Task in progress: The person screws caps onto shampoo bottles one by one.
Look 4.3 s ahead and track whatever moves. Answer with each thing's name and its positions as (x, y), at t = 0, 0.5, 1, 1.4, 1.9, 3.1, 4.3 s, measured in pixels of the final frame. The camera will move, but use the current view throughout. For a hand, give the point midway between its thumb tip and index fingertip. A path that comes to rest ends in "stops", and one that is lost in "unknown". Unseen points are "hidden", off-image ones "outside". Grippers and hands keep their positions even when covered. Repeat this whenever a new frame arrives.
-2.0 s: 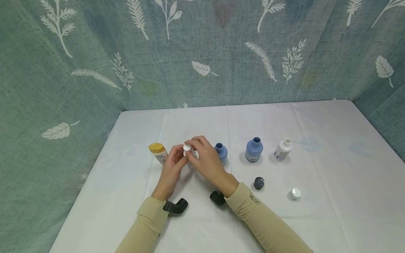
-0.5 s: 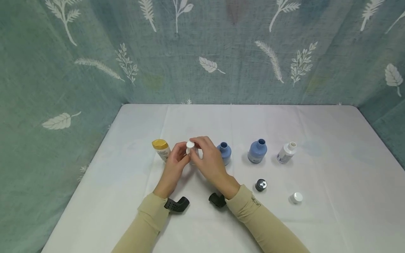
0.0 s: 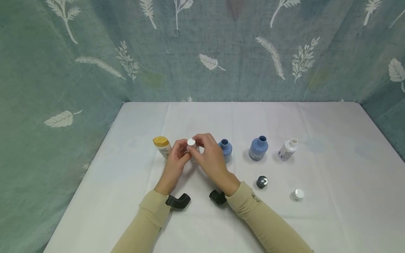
left hand: (184, 146) (184, 146) (184, 146) (184, 146) (185, 146) (185, 137) (218, 126)
right hand: (183, 143) (183, 142) (184, 142) (184, 142) (184, 143) (192, 128) (224, 142)

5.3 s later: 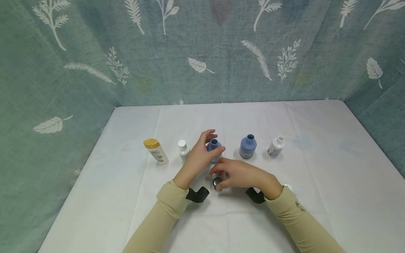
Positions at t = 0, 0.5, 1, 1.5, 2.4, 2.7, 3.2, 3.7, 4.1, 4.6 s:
black bottle cap: (217, 183) (217, 181) (222, 167) (223, 154) (217, 139) (214, 140) stops
left hand: (212, 138) (211, 143) (210, 144) (209, 144) (204, 146) stops
right hand: (207, 182) (208, 182) (211, 165) (213, 151) (209, 139) (206, 139) (207, 141) (208, 139) stops

